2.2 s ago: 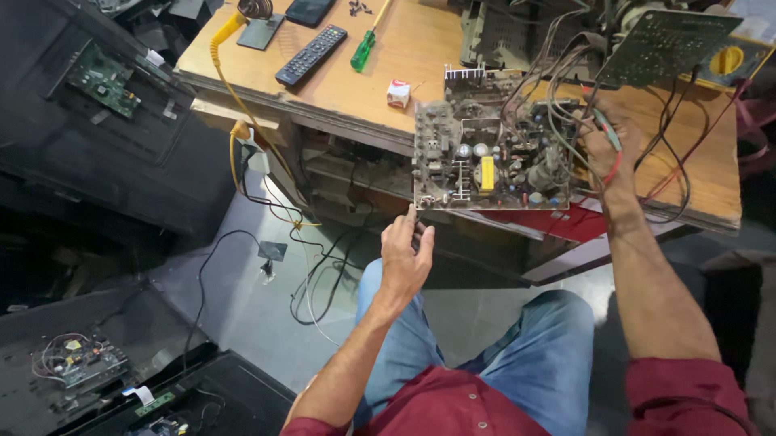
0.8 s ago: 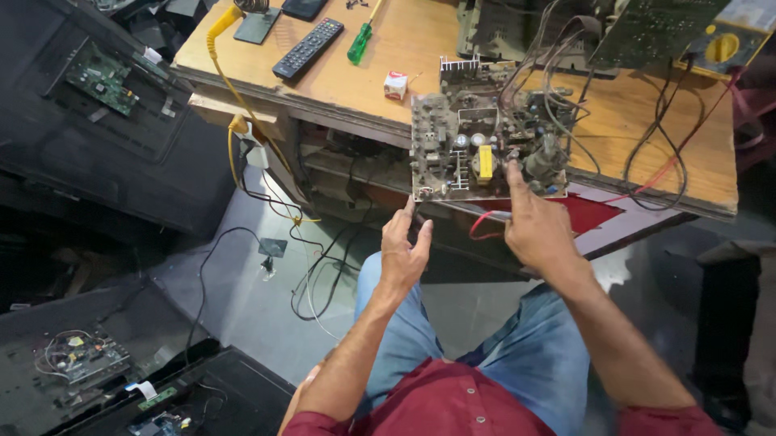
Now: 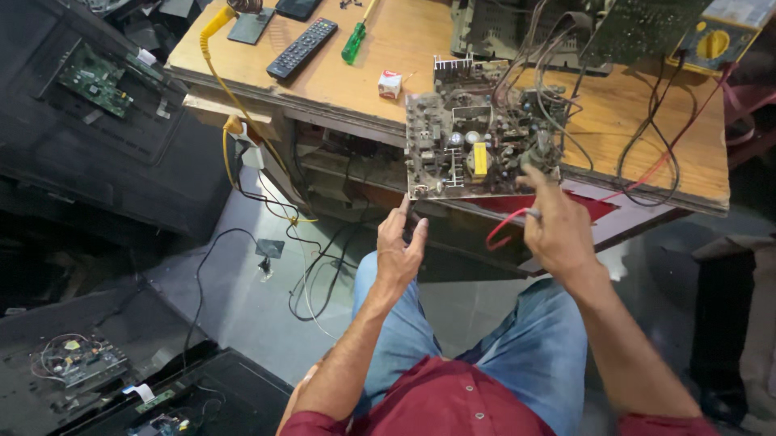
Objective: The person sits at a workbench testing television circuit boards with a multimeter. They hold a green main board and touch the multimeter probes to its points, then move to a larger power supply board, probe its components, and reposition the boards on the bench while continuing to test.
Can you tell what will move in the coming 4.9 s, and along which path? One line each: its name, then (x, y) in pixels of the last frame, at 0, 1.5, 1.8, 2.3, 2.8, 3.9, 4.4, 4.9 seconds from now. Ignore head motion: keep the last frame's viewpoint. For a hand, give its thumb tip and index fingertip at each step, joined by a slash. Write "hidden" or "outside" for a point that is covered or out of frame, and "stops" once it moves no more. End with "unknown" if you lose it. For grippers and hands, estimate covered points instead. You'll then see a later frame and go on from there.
red and grey multimeter probe: (533, 213) (533, 243) (535, 241) (540, 248) (545, 252) (662, 156) (613, 137) (608, 137)
black two-pin power plug: (240, 147) (240, 147) (240, 147) (239, 151) (242, 148) (280, 197) (334, 194) (338, 192)
left hand: (425, 221)/(411, 192) (424, 228)/(410, 199) (395, 218)/(379, 192) (258, 161)/(231, 152) (241, 142)/(237, 127) (285, 197)/(277, 189) (337, 199)/(336, 199) (342, 198)/(341, 196)
right hand: (534, 210)/(528, 166) (518, 239)/(524, 230) (522, 234)/(528, 228) (533, 242)/(534, 240) (536, 241)/(539, 235) (658, 157)/(660, 149) (603, 122)/(600, 116) (588, 126)/(592, 129)

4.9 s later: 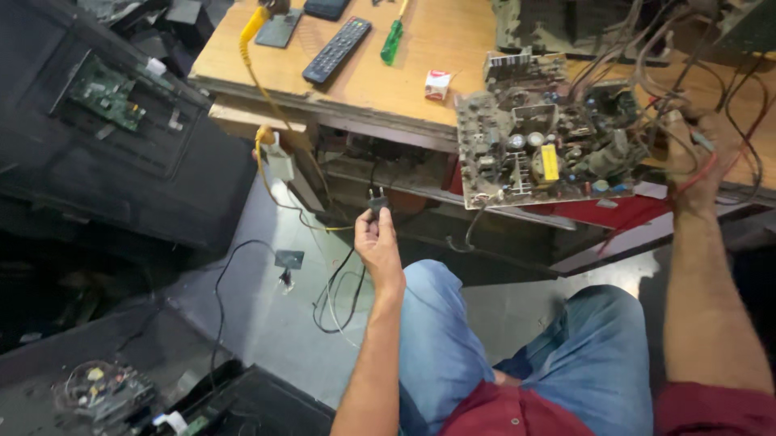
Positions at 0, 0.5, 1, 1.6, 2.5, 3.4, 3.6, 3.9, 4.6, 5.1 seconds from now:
dusty circuit board with yellow transformer: (548, 136) (548, 138) (555, 136) (558, 135) (555, 138) (558, 134) (553, 134) (549, 129) (539, 129) (533, 125)
red and grey multimeter probe: (696, 133) (684, 131) (688, 132) (689, 134) (683, 135) (720, 115) outside (677, 210) (617, 152) (608, 152)
black two-pin power plug: (377, 205) (429, 220) (451, 230) (466, 235) (475, 241) (481, 241) (482, 237) (478, 236) stops
left hand: (384, 212)/(381, 209) (446, 226)/(441, 218) (465, 232)/(456, 210) (479, 244)/(466, 209) (487, 250)/(467, 207) stops
right hand: (671, 121)/(674, 124) (665, 119)/(661, 119) (669, 118)/(661, 115) (667, 121)/(660, 116) (657, 126)/(648, 123) (711, 122)/(710, 118) outside/(757, 166) (666, 198)/(670, 190) (597, 149)/(601, 141) (590, 152)/(596, 137)

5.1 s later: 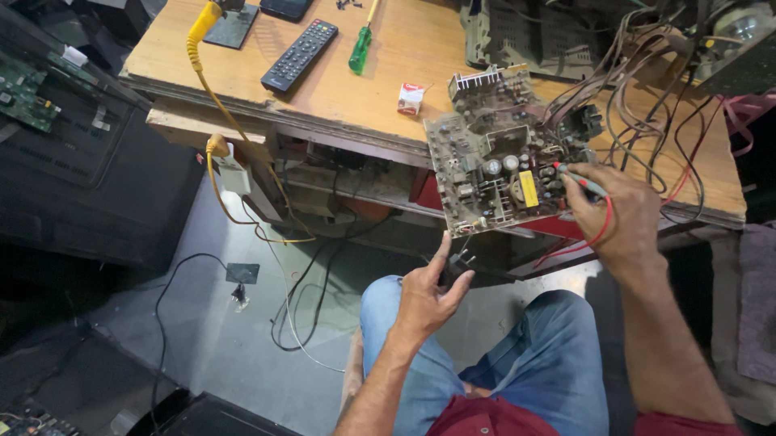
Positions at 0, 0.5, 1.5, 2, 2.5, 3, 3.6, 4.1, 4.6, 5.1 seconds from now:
dusty circuit board with yellow transformer: (517, 155) (511, 159) (530, 163) (528, 163) (534, 164) (541, 152) (540, 139) (554, 146) (547, 145) (535, 134)
red and grey multimeter probe: (584, 182) (579, 193) (598, 208) (670, 214) (631, 181) (646, 156) (646, 135) (648, 142) (655, 141) (658, 134)
black two-pin power plug: (457, 265) (455, 272) (477, 280) (481, 284) (484, 281) (498, 277) (494, 249) (537, 134) (490, 110) (303, 159)
left hand: (470, 277)/(447, 230) (471, 280)/(444, 232) (483, 286)/(457, 236) (484, 287)/(461, 240) (483, 285)/(459, 240) (501, 282)/(479, 242) (495, 256)/(482, 215) (521, 144)/(521, 108) (481, 124)/(469, 96) (309, 160)/(289, 136)
right hand: (568, 181)/(572, 166) (565, 192)/(566, 174) (583, 203)/(588, 189) (636, 210)/(665, 194) (587, 185)/(617, 165) (605, 166)/(626, 143) (605, 137)/(621, 111) (607, 142)/(629, 113) (631, 136)/(635, 125) (637, 120)/(622, 107)

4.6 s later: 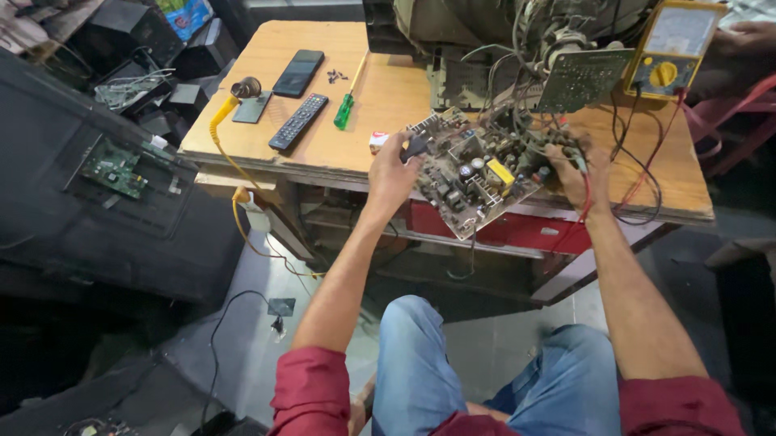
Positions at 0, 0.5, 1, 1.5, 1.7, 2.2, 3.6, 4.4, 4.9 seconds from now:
red and grey multimeter probe: (575, 153) (583, 146) (588, 149) stops
black two-pin power plug: (415, 145) (284, 195) (252, 218) stops
left hand: (422, 157)/(408, 137) (290, 200)/(273, 183) (251, 220)/(239, 215) (249, 215)/(244, 209) (250, 214)/(248, 198) (256, 207)/(246, 198) (265, 219)/(236, 204) (412, 195)/(392, 163) (421, 198)/(395, 159)
right hand: (551, 151)/(556, 141) (559, 137)/(551, 127) (554, 134)/(550, 129) (564, 139)/(565, 138) (574, 141)/(576, 140) (568, 140)/(567, 128) (570, 137)/(573, 144) (585, 135)/(578, 131) (573, 138)/(583, 145)

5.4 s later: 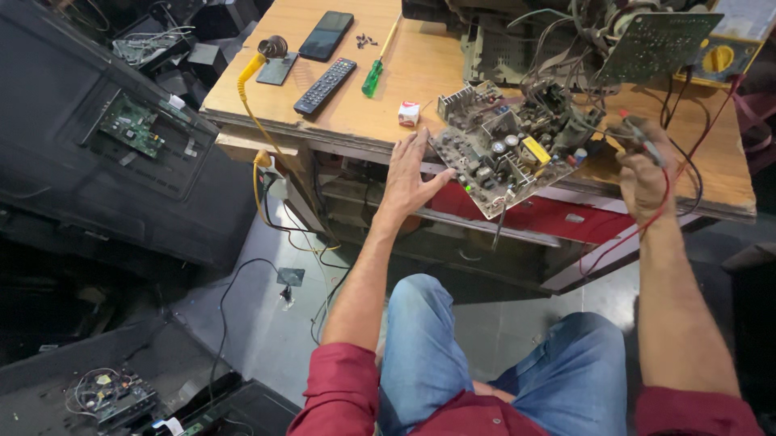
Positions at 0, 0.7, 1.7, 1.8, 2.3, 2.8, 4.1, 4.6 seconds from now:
red and grey multimeter probe: (645, 140) (649, 141) (646, 141) (646, 140) (643, 138) (631, 130) (640, 123) (640, 129)
left hand: (451, 174)/(421, 129) (454, 175)/(422, 129) (454, 176)/(422, 130) (453, 176)/(422, 130) (453, 175)/(419, 129) (446, 171)/(412, 126) (444, 159)/(413, 114) (448, 164)/(417, 119)
right hand: (628, 156)/(631, 119) (632, 153)/(639, 121) (630, 152)/(634, 124) (630, 151)/(637, 125) (629, 146)/(639, 121) (621, 138)/(616, 106) (627, 124)/(625, 104) (627, 127)/(632, 101)

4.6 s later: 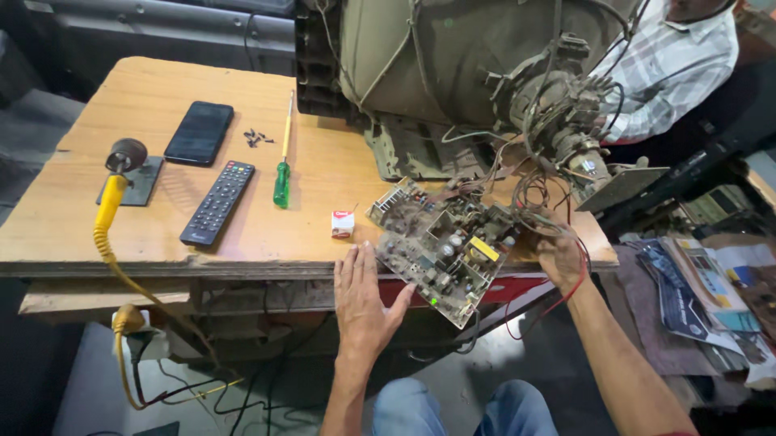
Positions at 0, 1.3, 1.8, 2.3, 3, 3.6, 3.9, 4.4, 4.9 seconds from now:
dusty circuit board with yellow transformer: (449, 247) (445, 242) (447, 243) (447, 245) (439, 232) stops
red and grey multimeter probe: (553, 226) (683, 128) (672, 112) (655, 109) (660, 108) (654, 110) (656, 112) (672, 134) (672, 135)
left hand: (410, 287)/(366, 244) (414, 287)/(370, 244) (415, 287)/(372, 244) (416, 288)/(372, 245) (599, 164)/(630, 152) (598, 171)/(626, 161) stops
right hand: (547, 227)/(535, 201) (713, 157)/(676, 144) (704, 159)/(670, 144) (686, 167)/(641, 148) (688, 174)/(653, 147) (682, 179)/(652, 143) (677, 175)/(654, 140) (650, 162)/(651, 128) (692, 157)/(655, 141)

